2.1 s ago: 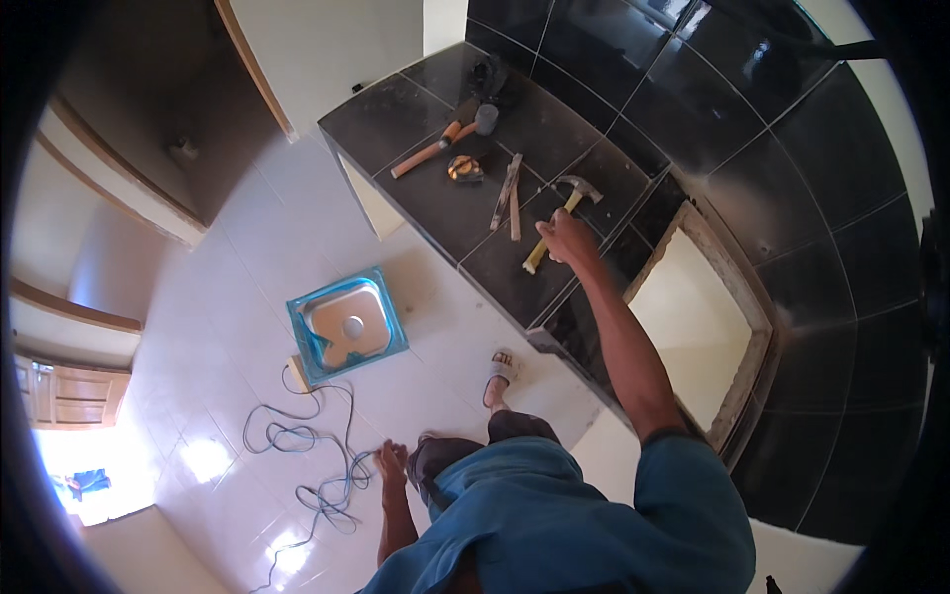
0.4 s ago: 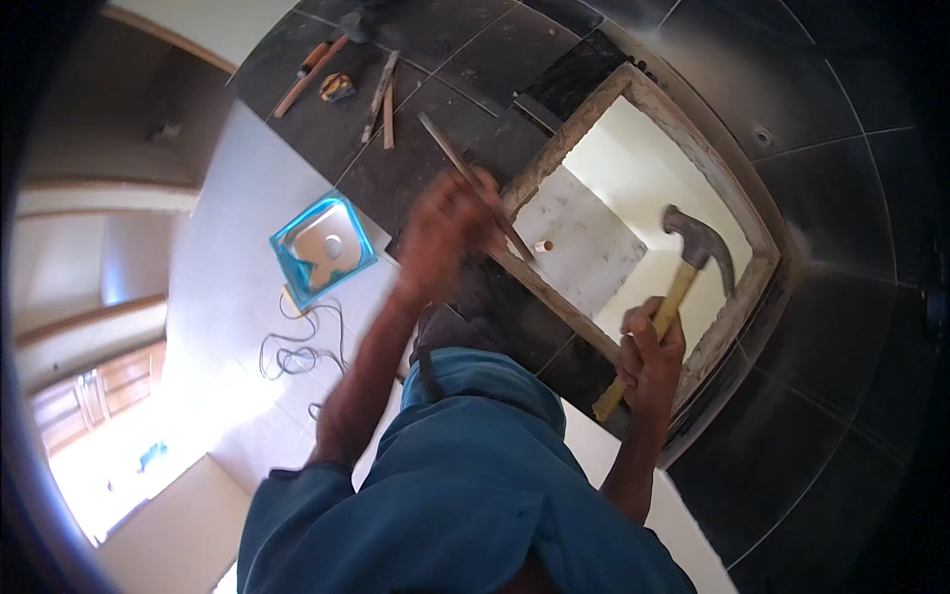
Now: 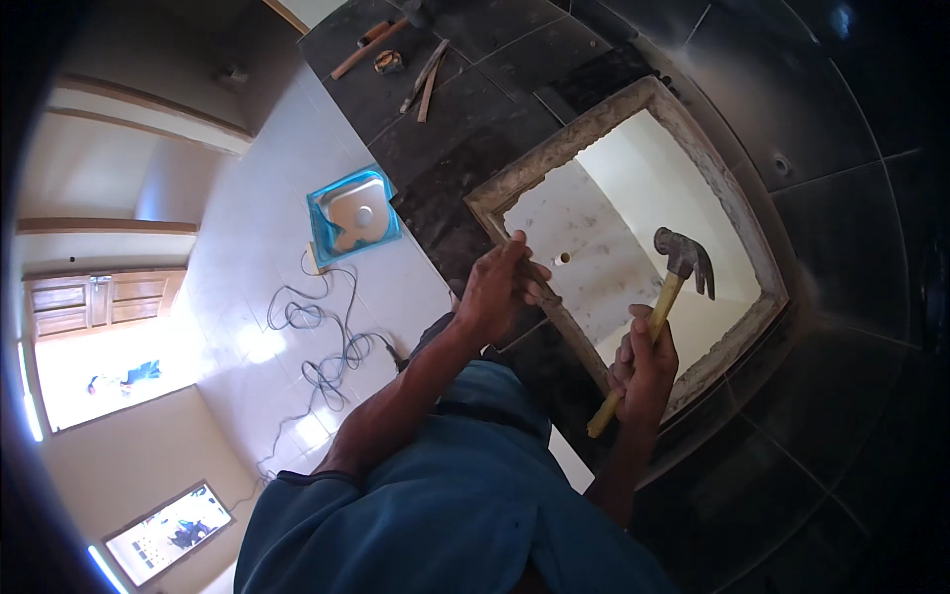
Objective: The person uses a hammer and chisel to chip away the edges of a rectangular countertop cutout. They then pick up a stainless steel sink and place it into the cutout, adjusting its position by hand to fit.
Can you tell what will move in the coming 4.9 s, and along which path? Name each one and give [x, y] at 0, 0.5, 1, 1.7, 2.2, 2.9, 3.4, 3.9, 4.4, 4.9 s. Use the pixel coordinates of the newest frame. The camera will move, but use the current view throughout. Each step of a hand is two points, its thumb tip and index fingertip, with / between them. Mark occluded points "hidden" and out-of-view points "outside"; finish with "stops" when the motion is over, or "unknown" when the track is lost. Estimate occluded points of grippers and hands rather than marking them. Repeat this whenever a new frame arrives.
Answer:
yellow-handled claw hammer: [659, 315] [643, 306] [609, 378] [577, 357] [590, 365] [665, 346] [648, 361] [609, 359] [628, 365] [611, 360]
thin steel chisel: [527, 267] [513, 237] [510, 245] [508, 246] [518, 251] [531, 242] [535, 248] [521, 241] [526, 245] [531, 244]
left hand: [518, 235]/[531, 257] [496, 209]/[507, 224] [493, 214]/[506, 234] [498, 221]/[514, 242] [506, 223]/[521, 244] [517, 217]/[531, 237] [524, 223]/[536, 242] [512, 216]/[520, 233] [520, 219]/[529, 237] [519, 219]/[534, 237]
right hand: [641, 318]/[632, 313] [631, 327]/[615, 317] [558, 392]/[560, 390] [562, 376]/[569, 376] [565, 390]/[576, 377] [669, 352]/[636, 361] [652, 364]/[620, 381] [573, 364]/[562, 369] [582, 371]/[586, 367] [603, 366]/[599, 368]

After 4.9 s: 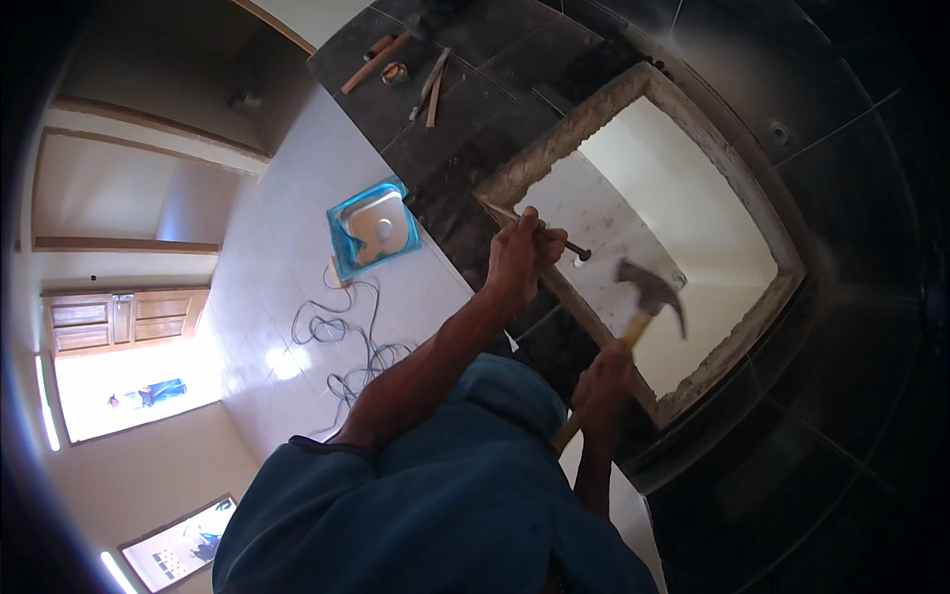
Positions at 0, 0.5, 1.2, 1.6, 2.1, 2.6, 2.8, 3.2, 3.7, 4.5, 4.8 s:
yellow-handled claw hammer: [626, 342] [640, 351] [632, 417] [585, 398] [607, 330] [629, 300] [634, 321] [629, 294] [685, 351] [640, 322] [655, 325]
thin steel chisel: [540, 232] [536, 228] [659, 286] [720, 295] [730, 295] [734, 298] [734, 301] [740, 310] [739, 309] [728, 307] [725, 303]
left hand: [527, 207]/[543, 224] [540, 223]/[549, 238] [674, 286]/[668, 301] [735, 301]/[725, 313] [746, 298]/[735, 312] [752, 304]/[738, 315] [751, 307]/[737, 316] [757, 314]/[743, 319] [755, 313]/[742, 315] [745, 313]/[731, 320] [743, 311]/[727, 316]
right hand: [620, 351]/[617, 354] [615, 363]/[615, 359] [618, 407]/[610, 415] [565, 385]/[574, 399] [585, 332]/[600, 346] [610, 319]/[643, 316] [612, 337]/[644, 336] [636, 323]/[659, 303] [676, 380]/[701, 358] [639, 329]/[645, 337] [640, 329]/[644, 340]

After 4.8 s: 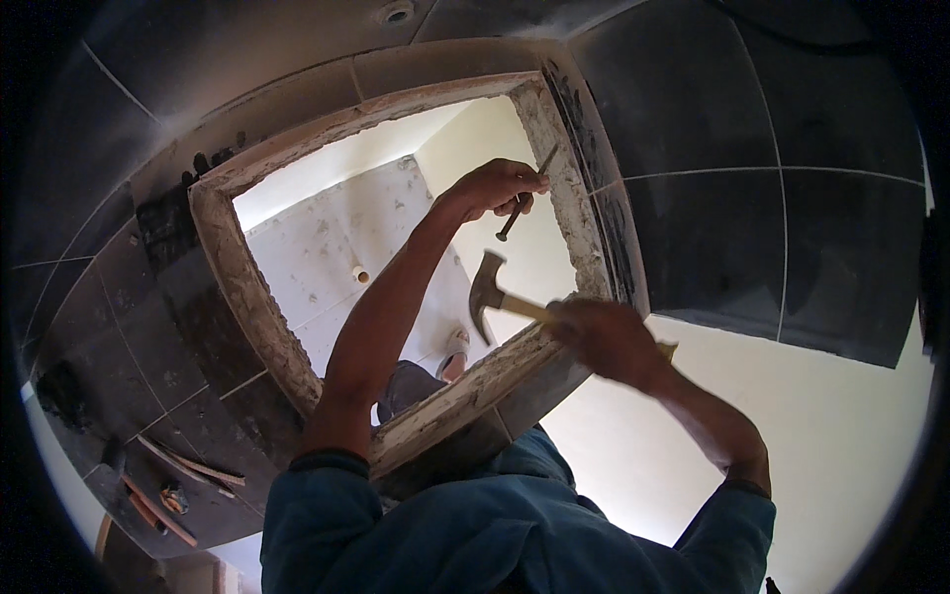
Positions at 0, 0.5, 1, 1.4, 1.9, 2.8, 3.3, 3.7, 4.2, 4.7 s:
yellow-handled claw hammer: [543, 315] [546, 352] [533, 343] [547, 343] [534, 350] [508, 262] [498, 297] [519, 266] [490, 330] [582, 315]
thin steel chisel: [527, 195] [529, 197] [530, 199] [530, 193] [520, 163] [508, 158] [508, 158] [508, 156] [513, 161] [554, 172]
left hand: [550, 182]/[540, 197] [548, 185]/[542, 199] [548, 183]/[543, 198] [547, 176]/[543, 194] [537, 146]/[534, 165] [530, 144]/[522, 161] [529, 148]/[521, 163] [529, 148]/[522, 164] [531, 148]/[523, 166] [559, 147]/[562, 170]
right hand: [550, 342]/[552, 329] [558, 363]/[553, 345] [548, 350]/[545, 329] [553, 365]/[551, 344] [543, 368]/[544, 352] [515, 296]/[516, 283] [515, 296]/[519, 283] [519, 300]/[520, 284] [515, 328]/[508, 319] [578, 332]/[579, 351]

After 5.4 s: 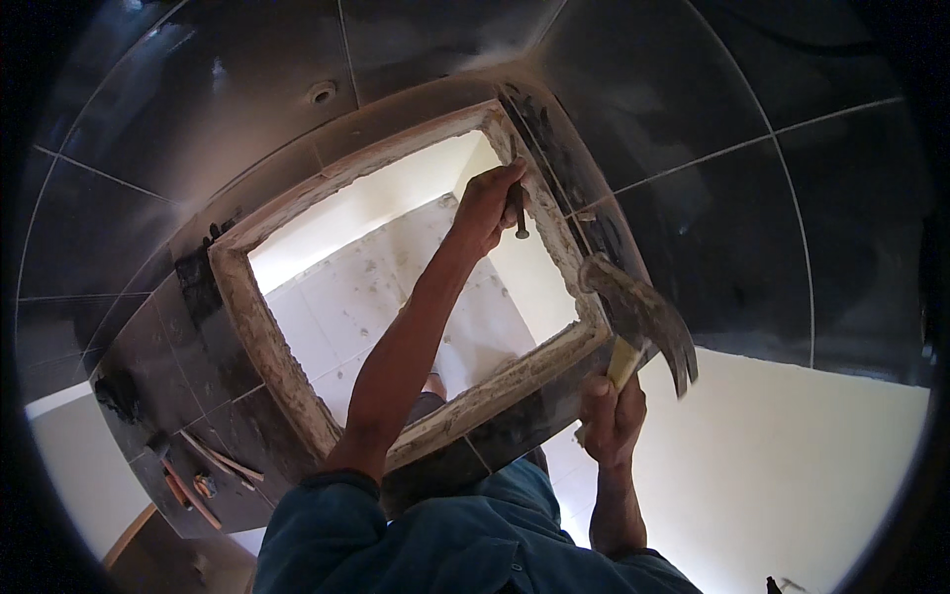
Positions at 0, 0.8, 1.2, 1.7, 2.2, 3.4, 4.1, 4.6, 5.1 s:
yellow-handled claw hammer: [623, 361] [673, 251] [635, 258] [646, 278] [627, 268] [608, 252] [639, 316] [606, 332] [610, 339]
thin steel chisel: [517, 190] [555, 144] [557, 148] [556, 150] [560, 156] [547, 154] [570, 189] [567, 189] [561, 187]
left hand: [520, 164]/[526, 181] [542, 126]/[557, 139] [551, 131]/[568, 143] [549, 134]/[565, 147] [546, 136]/[562, 147] [525, 138]/[540, 146] [549, 157]/[564, 175] [550, 156]/[562, 176] [544, 155]/[555, 174]
right hand: [604, 376]/[592, 381] [644, 260]/[633, 266] [627, 272]/[621, 290] [632, 278]/[618, 302] [628, 281]/[616, 301] [610, 263]/[596, 282] [636, 323]/[618, 348] [591, 329]/[575, 335] [585, 322]/[563, 347]

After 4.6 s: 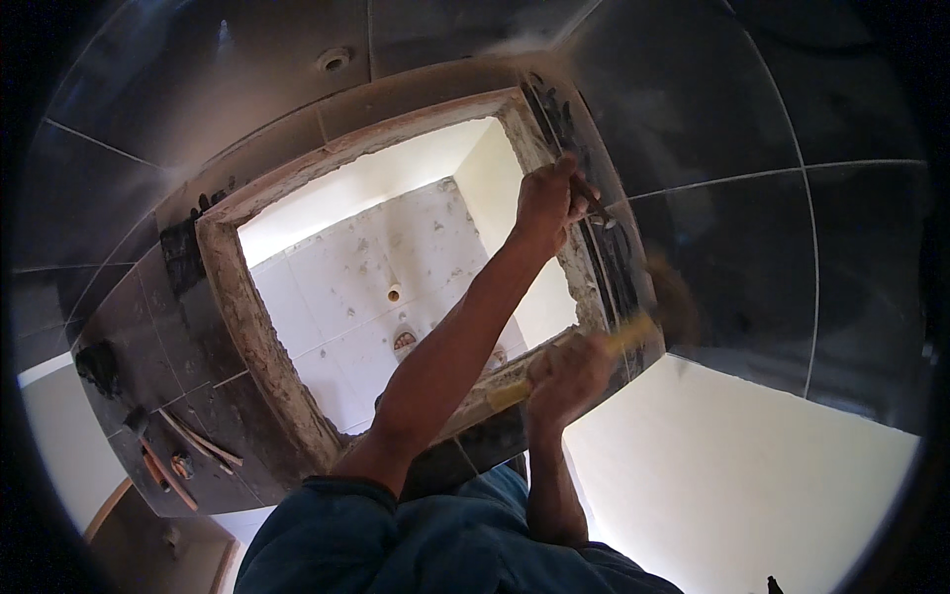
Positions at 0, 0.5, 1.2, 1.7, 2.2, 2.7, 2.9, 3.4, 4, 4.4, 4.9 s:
yellow-handled claw hammer: [612, 345] [614, 352] [616, 377] [590, 352] [665, 420] [691, 464] [723, 451] [710, 451] [699, 468] [704, 471] [675, 473]
thin steel chisel: [582, 190] [577, 188] [579, 233] [583, 213] [494, 173] [543, 334] [547, 322] [620, 326] [652, 388] [659, 369] [652, 379]
left hand: [568, 154]/[579, 176] [563, 153]/[572, 174] [572, 192]/[582, 220] [576, 182]/[585, 205] [489, 157]/[508, 161] [548, 340]/[560, 343] [571, 324]/[576, 334] [638, 341]/[623, 331] [661, 398]/[674, 388] [673, 384]/[676, 368] [669, 384]/[662, 378]
right hand: [597, 340]/[578, 345] [591, 332]/[565, 356] [615, 383]/[590, 402] [605, 365]/[578, 375] [665, 426]/[636, 430] [684, 467]/[665, 474] [714, 454]/[696, 461] [702, 452]/[685, 457] [691, 470]/[676, 474] [696, 476]/[679, 482] [679, 493]/[661, 492]

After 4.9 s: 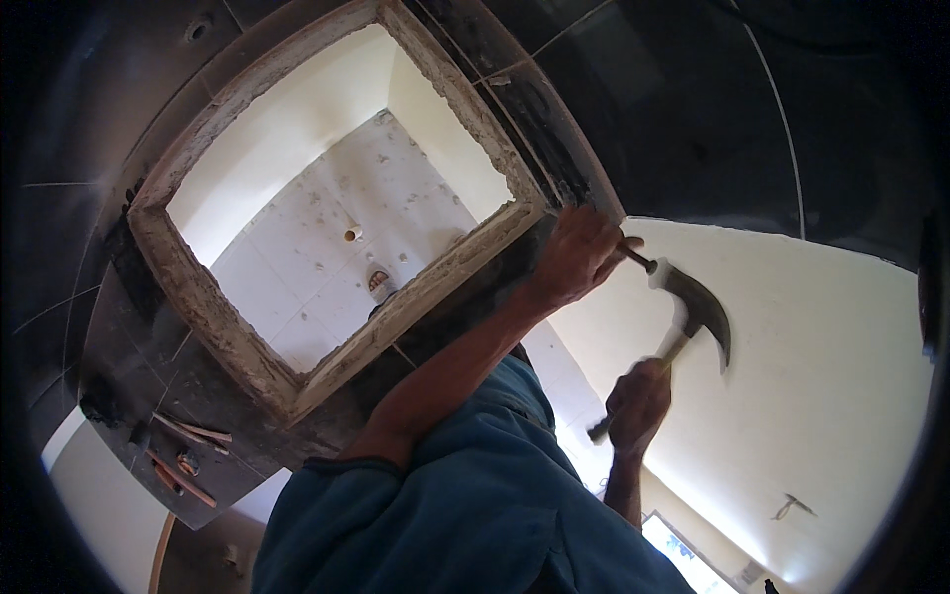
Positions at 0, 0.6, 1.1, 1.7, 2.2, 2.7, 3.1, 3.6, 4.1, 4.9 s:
yellow-handled claw hammer: [663, 353] [662, 358] [673, 366] [675, 388] [670, 359] [694, 325] [701, 325] [748, 359] [706, 424] [709, 386]
thin steel chisel: [610, 242] [610, 244] [611, 249] [616, 254] [601, 243] [494, 138] [607, 226] [611, 248] [609, 251] [599, 245]
left hand: [633, 246]/[620, 239] [627, 257]/[628, 242] [632, 256]/[621, 251] [635, 259]/[618, 257] [630, 251]/[614, 240] [484, 107]/[509, 138] [641, 219]/[621, 227] [648, 231]/[617, 242] [644, 237]/[612, 248] [635, 231]/[606, 241]
right hand: [673, 378]/[652, 379] [656, 371]/[636, 381] [663, 377]/[642, 377] [671, 379]/[651, 387] [668, 365]/[643, 372] [696, 329]/[668, 346] [699, 331]/[673, 352] [746, 360]/[716, 371] [684, 413]/[659, 412] [701, 385]/[677, 387]

